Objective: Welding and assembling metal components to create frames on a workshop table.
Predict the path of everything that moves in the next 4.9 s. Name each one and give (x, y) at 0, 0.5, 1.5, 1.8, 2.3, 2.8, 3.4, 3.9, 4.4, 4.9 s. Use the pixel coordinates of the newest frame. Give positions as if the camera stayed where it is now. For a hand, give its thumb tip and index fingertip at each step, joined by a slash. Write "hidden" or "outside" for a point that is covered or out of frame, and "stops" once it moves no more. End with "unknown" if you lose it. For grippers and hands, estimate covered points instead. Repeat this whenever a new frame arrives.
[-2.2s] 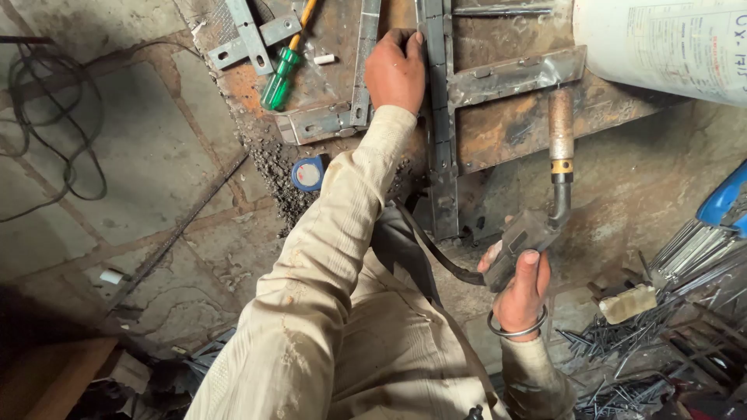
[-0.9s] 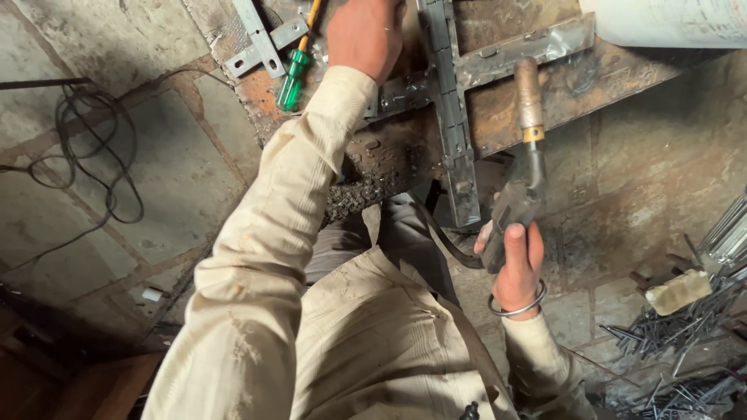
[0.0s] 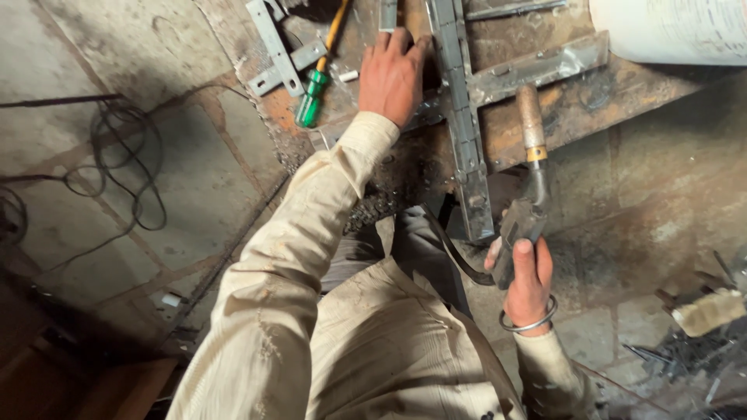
MIG welding torch: (537, 205) (529, 199) (518, 199) (502, 187) (463, 153) (459, 150) (455, 143) stops
right hand: (526, 242)/(505, 219) (519, 234)/(501, 218) (514, 232)/(495, 223) (499, 222)/(484, 219) (460, 185)/(460, 193) (457, 182)/(458, 192) (454, 176)/(457, 187) (452, 175)/(459, 188) (453, 175)/(457, 181) (453, 173)/(457, 175)

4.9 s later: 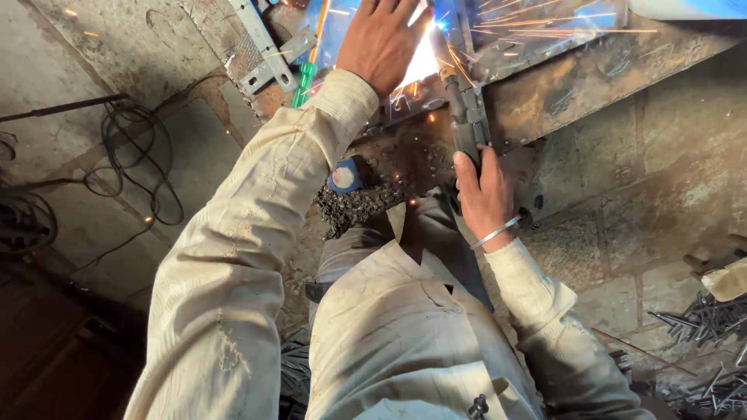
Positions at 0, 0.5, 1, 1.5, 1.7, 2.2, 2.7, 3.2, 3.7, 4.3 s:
MIG welding torch: (461, 118) (480, 127) (488, 127) (470, 108) (453, 104) (440, 97) (439, 95) (443, 94) stops
left hand: (412, 33)/(425, 2) (416, 33)/(425, 9) (413, 29)/(425, 2) (432, 130)/(417, 109) (443, 128)/(416, 104) (428, 120)/(418, 107) (426, 118)/(419, 107) (428, 116)/(425, 106) (431, 118)/(424, 107) (421, 116)/(424, 106)
right hand: (458, 154)/(464, 155) (473, 162)/(473, 170) (483, 168)/(472, 170) (470, 151)/(464, 168) (457, 146)/(455, 164) (444, 138)/(443, 155) (444, 136)/(444, 151) (450, 137)/(448, 149) (452, 137)/(452, 159) (452, 136)/(451, 151)

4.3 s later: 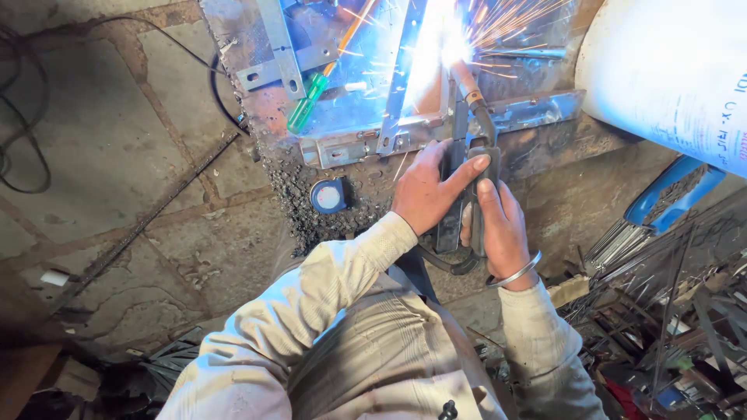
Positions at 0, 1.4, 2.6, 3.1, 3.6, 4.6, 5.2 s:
MIG welding torch: (487, 141) (496, 152) (483, 154) (483, 155) (508, 165) (570, 195) (637, 224)
left hand: (482, 163)/(457, 144) (484, 175)/(449, 136) (477, 176)/(453, 143) (473, 179)/(445, 139) (474, 184)/(444, 140) (467, 183)/(438, 150) (353, 180)/(335, 164)
right hand: (486, 183)/(471, 192) (493, 193)/(474, 202) (481, 193)/(466, 199) (480, 193)/(463, 198) (496, 204)/(478, 209) (551, 239)/(522, 215) (624, 273)/(573, 223)

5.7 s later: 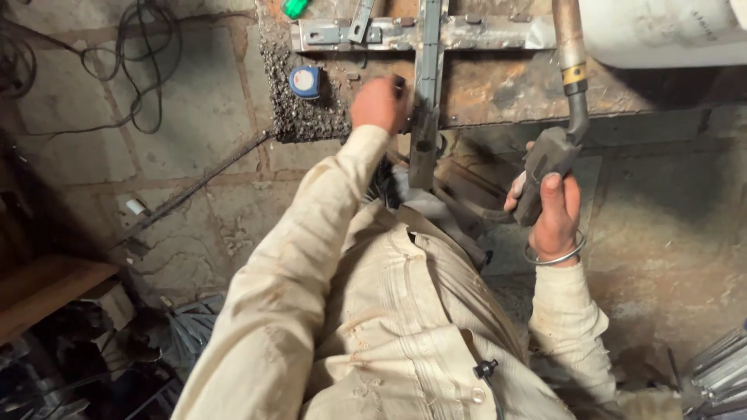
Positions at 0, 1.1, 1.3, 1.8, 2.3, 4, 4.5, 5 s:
left hand: (410, 86)/(399, 86) (436, 81)/(416, 79) (435, 82)/(415, 77) (434, 81)/(415, 75) (434, 80)/(417, 74) (435, 74)/(419, 69) stops

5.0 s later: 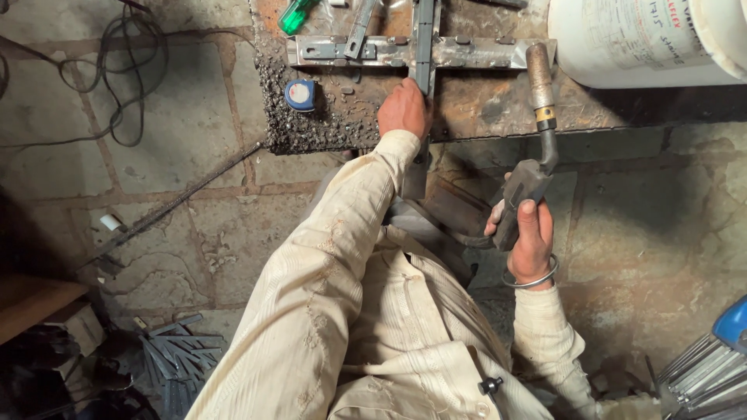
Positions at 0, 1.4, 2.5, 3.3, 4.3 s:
MIG welding torch: (545, 167) (531, 163) (529, 153) (523, 145) (511, 145)
left hand: (427, 100)/(411, 94) (443, 82)/(425, 75) (441, 72)/(434, 76) (440, 84)/(421, 83) (360, 69)/(360, 68)
right hand: (532, 201)/(509, 178) (505, 190)/(493, 170) (503, 179)/(493, 160) (495, 176)/(485, 155) (484, 176)/(476, 155)

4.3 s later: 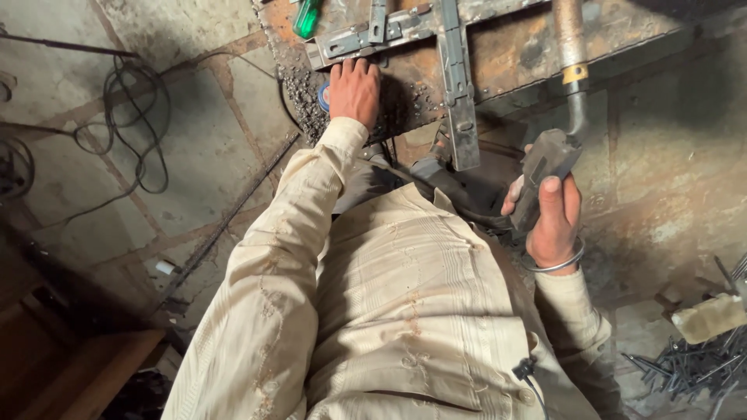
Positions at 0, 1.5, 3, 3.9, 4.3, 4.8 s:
MIG welding torch: (573, 136) (597, 113) (711, 101) (718, 114) (700, 102) (685, 92)
small metal hinge sleeve: hidden (532, 188) (471, 136) hidden hidden hidden
left hand: (372, 80)/(371, 78) (525, 199)/(521, 173) (470, 128)/(469, 123) (442, 77)/(435, 74) (444, 79)/(437, 78) (449, 82)/(442, 79)
right hand: (555, 176)/(531, 150) (550, 184)/(545, 134) (606, 161)/(626, 103) (641, 161)/(638, 115) (627, 149)/(624, 107) (613, 145)/(612, 104)

